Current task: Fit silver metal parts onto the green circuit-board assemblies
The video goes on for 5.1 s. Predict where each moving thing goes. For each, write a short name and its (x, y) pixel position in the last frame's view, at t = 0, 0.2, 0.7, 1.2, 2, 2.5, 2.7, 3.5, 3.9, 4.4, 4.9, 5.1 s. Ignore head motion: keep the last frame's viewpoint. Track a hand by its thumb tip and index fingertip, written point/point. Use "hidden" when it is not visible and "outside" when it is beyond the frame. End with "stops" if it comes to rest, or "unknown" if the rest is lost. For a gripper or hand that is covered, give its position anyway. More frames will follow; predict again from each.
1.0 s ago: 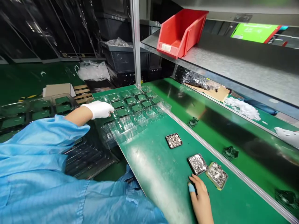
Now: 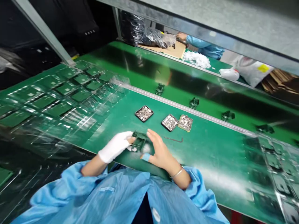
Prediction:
green circuit-board assembly: hidden (150, 142) (154, 142) (159, 145) (154, 142) (151, 143) (151, 143) (152, 142) (156, 143) (154, 146) stops
right hand: (144, 154)/(147, 132) (149, 152)/(151, 132) (157, 148)/(156, 133) (163, 144)/(161, 142) (168, 140)/(168, 142) (158, 144)/(156, 144) (158, 144)/(156, 144) (160, 144)/(158, 143) (163, 144)/(159, 142) (163, 147)/(156, 140) (163, 140)/(158, 135) (175, 125)/(170, 123)

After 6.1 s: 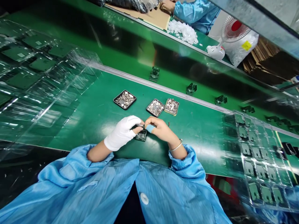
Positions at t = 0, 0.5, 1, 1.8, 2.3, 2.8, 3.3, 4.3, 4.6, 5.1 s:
green circuit-board assembly: (141, 134) (140, 134) (139, 132) (137, 132) (138, 133) (135, 140) (136, 138) (137, 130) (137, 130) (139, 126)
thin L-shaped hex key: (167, 126) (167, 126) (167, 126) (167, 126) (167, 126) (167, 126) (167, 126) (146, 125) (145, 127) (155, 127)
left hand: (141, 125)/(140, 126) (142, 140)/(141, 123) (142, 134)/(143, 125) (139, 134)/(139, 125) (140, 136)/(141, 126) (135, 132)/(136, 134) (136, 128)/(138, 121) (135, 134)/(135, 123) (135, 135)/(135, 123) (140, 138)/(137, 119)
right hand: (147, 126)/(146, 127) (150, 128)/(149, 130) (148, 131)/(145, 131) (149, 131)/(146, 132) (148, 130)/(143, 131) (143, 135)/(138, 134) (147, 131)/(143, 130) (150, 129)/(146, 130) (150, 132)/(145, 132) (145, 129)/(145, 128)

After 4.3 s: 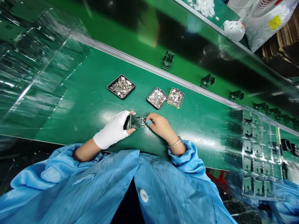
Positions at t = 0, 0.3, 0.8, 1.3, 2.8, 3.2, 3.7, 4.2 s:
green circuit-board assembly: (136, 122) (137, 121) (137, 118) (140, 120) (141, 123) stops
thin L-shaped hex key: (146, 120) (146, 121) (156, 121) (166, 121) stops
left hand: (134, 127)/(134, 114) (134, 127)/(134, 114) (139, 132)/(136, 111) (139, 129)/(144, 114) (141, 120)/(137, 123) (140, 119)/(144, 115) (142, 117)/(143, 116) (141, 116)/(143, 109)
right hand: (150, 122)/(146, 122) (150, 125)/(145, 124) (145, 122)/(146, 121) (179, 102)/(174, 98) (146, 122)/(141, 120) (147, 121)/(144, 120) (147, 122)/(144, 120) (148, 118)/(146, 115)

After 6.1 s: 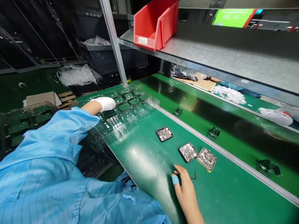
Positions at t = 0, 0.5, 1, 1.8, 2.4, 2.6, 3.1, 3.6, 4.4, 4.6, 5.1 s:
green circuit-board assembly: (109, 113) (109, 119) (145, 135) (167, 168) (167, 165) (173, 164) (174, 163) (174, 163) (170, 168) stops
right hand: (176, 177)/(173, 167) (174, 175)/(171, 168) (175, 169)/(175, 159) (178, 172)/(174, 158) (174, 176)/(165, 165) (178, 172)/(173, 162) (168, 176)/(165, 173) (171, 176)/(169, 177) (177, 173)/(174, 172) stops

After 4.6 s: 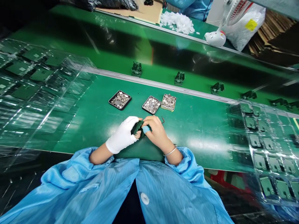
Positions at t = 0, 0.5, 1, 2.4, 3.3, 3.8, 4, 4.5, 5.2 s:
left hand: (139, 130)/(142, 121) (139, 130)/(143, 121) (140, 126)/(142, 120) (133, 124)/(135, 120) (140, 118)/(141, 120) (139, 132)/(138, 128) (139, 136)/(138, 120) (139, 132)/(139, 121) (141, 133)/(139, 122)
right hand: (145, 127)/(142, 128) (146, 127)/(142, 127) (147, 126)/(143, 126) (155, 105)/(152, 106) (140, 118)/(143, 120) (143, 129)/(144, 131) (147, 125)/(146, 127) (147, 126)/(143, 125) (148, 126)/(144, 124)

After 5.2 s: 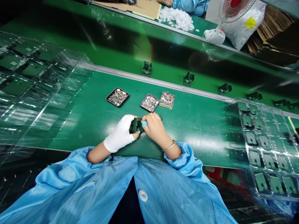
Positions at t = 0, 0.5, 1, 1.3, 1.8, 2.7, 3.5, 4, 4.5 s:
green circuit-board assembly: (136, 126) (133, 132) (136, 123) (135, 125) (136, 125) (136, 121) (138, 125) stops
thin L-shaped hex key: (161, 118) (161, 118) (161, 118) (147, 125) (144, 124) hidden (156, 122) stops
left hand: (139, 130)/(137, 119) (133, 125)/(133, 127) (136, 126)/(134, 112) (135, 131)/(134, 118) (135, 131)/(134, 120) (137, 133)/(133, 114) (139, 131)/(137, 117) (138, 132)/(136, 115) (130, 122)/(127, 108)
right hand: (146, 123)/(142, 122) (141, 128)/(135, 127) (150, 124)/(145, 122) (156, 125)/(150, 126) (151, 126)/(146, 125) (143, 124)/(143, 124) (171, 104)/(167, 102) (172, 104)/(168, 101) (171, 99)/(167, 97)

